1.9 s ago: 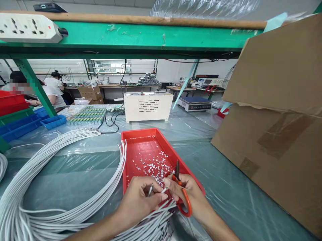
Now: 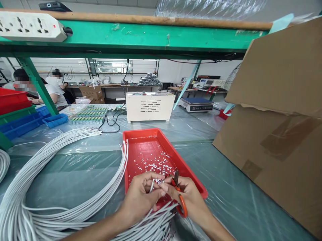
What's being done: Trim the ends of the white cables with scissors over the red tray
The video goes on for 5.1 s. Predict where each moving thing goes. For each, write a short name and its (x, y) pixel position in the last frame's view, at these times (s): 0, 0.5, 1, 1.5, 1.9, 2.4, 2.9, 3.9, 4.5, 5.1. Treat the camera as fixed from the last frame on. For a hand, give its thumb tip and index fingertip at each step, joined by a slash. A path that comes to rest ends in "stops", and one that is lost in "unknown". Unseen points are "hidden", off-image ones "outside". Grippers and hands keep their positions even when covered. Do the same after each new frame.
orange-handled scissors: (180, 195) (182, 187) (181, 188) (182, 188) (182, 187) (186, 189) (184, 193) (189, 191) (180, 189) (180, 190)
left hand: (168, 191)/(166, 182) (167, 189)/(165, 180) (168, 192)/(167, 181) (170, 193)/(167, 183) (170, 193)/(166, 182) (170, 194)/(166, 172) (172, 198)/(166, 182) (165, 182)/(161, 186) (162, 180)/(168, 186) (164, 179)/(168, 194)
right hand: (161, 187)/(159, 190) (177, 183)/(180, 189) (176, 182)/(185, 192) (178, 183)/(186, 194) (178, 180)/(185, 191) (169, 181)/(171, 188) (167, 184)/(175, 192) (174, 183)/(185, 192) (170, 182)/(186, 195) (171, 185)/(188, 195)

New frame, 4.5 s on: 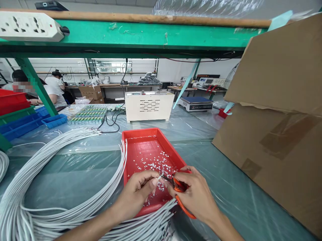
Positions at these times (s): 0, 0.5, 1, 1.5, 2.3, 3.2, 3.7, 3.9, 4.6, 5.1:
orange-handled scissors: (179, 188) (178, 189) (177, 191) (178, 192) (182, 189) (188, 199) (187, 192) (187, 192) (180, 177) (179, 178)
single white cable: (151, 187) (151, 187) (151, 189) (151, 189) (152, 186) (160, 200) (159, 195) (157, 192) hidden hidden
left hand: (160, 179)/(166, 185) (162, 179)/(166, 193) (163, 184)/(158, 190) (161, 181)/(163, 197) (161, 179)/(165, 189) (162, 198)/(168, 203) (167, 191)/(167, 197) (167, 188)/(163, 194) outside/(186, 220) (133, 183)/(136, 167)
right hand: (169, 182)/(185, 194) (170, 185)/(187, 195) (167, 187)/(183, 200) (171, 185)/(186, 196) (174, 184)/(181, 188) (170, 197)/(178, 204) (167, 191)/(172, 196) (169, 190)/(173, 197) (178, 175)/(183, 183) (173, 176)/(181, 184)

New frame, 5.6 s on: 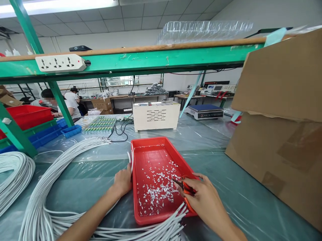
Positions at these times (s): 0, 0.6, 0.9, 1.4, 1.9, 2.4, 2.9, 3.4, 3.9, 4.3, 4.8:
orange-handled scissors: (187, 189) (187, 188) (186, 188) (181, 206) (183, 225) (183, 196) (181, 198) (181, 201) (181, 202) stops
bundle of white cables: (123, 183) (116, 178) (112, 174) (142, 186) (141, 185) (142, 187) (143, 187) (145, 188) (145, 187) (145, 191) (144, 188)
left hand: (133, 179)/(131, 174) (127, 166)/(125, 164) (124, 159)/(126, 157) (154, 181)/(156, 178) (158, 181)/(155, 178) (159, 185)/(160, 183) (159, 186)/(162, 187) (162, 190)/(163, 195) (164, 193)/(159, 195) (162, 192)/(160, 198) (165, 194)/(160, 198)
right hand: (186, 190)/(192, 195) (185, 186)/(194, 195) (183, 185)/(193, 196) (182, 204)/(175, 205) (186, 224)/(182, 239) (173, 191)/(190, 199) (172, 193)/(189, 201) (169, 196)/(190, 204) (169, 197)/(189, 205) (168, 198)/(189, 207) (168, 201)/(188, 209)

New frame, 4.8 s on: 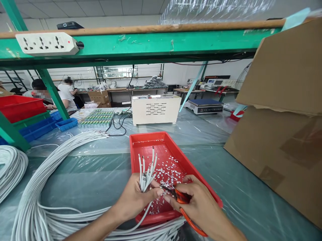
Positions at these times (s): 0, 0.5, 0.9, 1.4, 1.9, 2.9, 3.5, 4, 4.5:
orange-handled scissors: (182, 199) (186, 193) (179, 205) (192, 203) (190, 197) (183, 183) (187, 199) (187, 199) (194, 206)
bundle of white cables: (144, 185) (143, 184) (149, 188) (151, 194) (150, 191) (147, 183) (148, 186) (150, 190) (146, 180)
left hand: (166, 191)/(161, 195) (165, 188)/(164, 195) (167, 195)/(169, 202) (170, 204)/(174, 208) (173, 202)/(171, 205) (164, 185)/(165, 195) (167, 190)/(162, 190) (167, 194)/(164, 197) (158, 177)/(158, 180)
right hand: (168, 197)/(189, 205) (176, 190)/(178, 191) (183, 198)/(174, 205) (175, 201)/(181, 207) (171, 195)/(174, 198) (182, 180)/(185, 187) (168, 187)/(166, 188) (169, 188)/(170, 195) (192, 203)/(201, 208)

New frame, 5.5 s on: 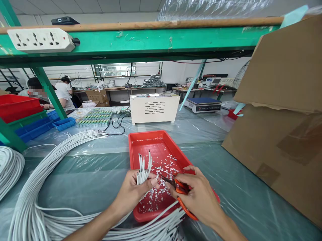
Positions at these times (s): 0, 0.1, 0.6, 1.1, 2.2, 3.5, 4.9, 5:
orange-handled scissors: (181, 191) (180, 191) (180, 194) (180, 195) stops
bundle of white cables: (141, 180) (142, 180) (144, 183) (145, 182) (143, 189) (149, 192) (145, 187) (145, 187)
left hand: (159, 179)/(158, 182) (158, 180)/(158, 181) (161, 183)/(158, 184) (162, 186)/(162, 191) (159, 187)/(157, 191) (156, 187)/(154, 198) (164, 186)/(166, 190) (164, 186)/(166, 192)
right hand: (171, 186)/(188, 194) (170, 186)/(187, 194) (168, 189)/(186, 198) (171, 191)/(188, 200) (169, 194)/(187, 204) (160, 191)/(162, 187) (167, 188)/(160, 186) (166, 188)/(162, 190)

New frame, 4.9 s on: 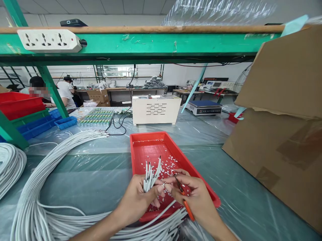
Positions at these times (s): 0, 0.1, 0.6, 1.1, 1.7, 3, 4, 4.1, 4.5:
orange-handled scissors: (184, 197) (183, 197) (180, 201) (179, 200) (185, 181) (183, 197) (184, 190) (183, 189) (180, 188)
bundle of white cables: (148, 186) (148, 186) (150, 187) (149, 187) (150, 185) (148, 188) (152, 193) stops
left hand: (167, 186)/(169, 190) (168, 186)/(169, 192) (168, 186)/(167, 193) (165, 187)/(165, 189) (168, 188)/(164, 189) (164, 190)/(164, 193) (167, 196)/(164, 199) (169, 198)/(166, 195) (168, 197)/(168, 183)
right hand: (170, 189)/(162, 186) (169, 188)/(165, 190) (171, 191)/(170, 195) (172, 191)/(172, 198) (179, 175)/(178, 180) (166, 188)/(164, 189) (166, 185)/(170, 189) (166, 185)/(170, 189) (165, 185)/(165, 187)

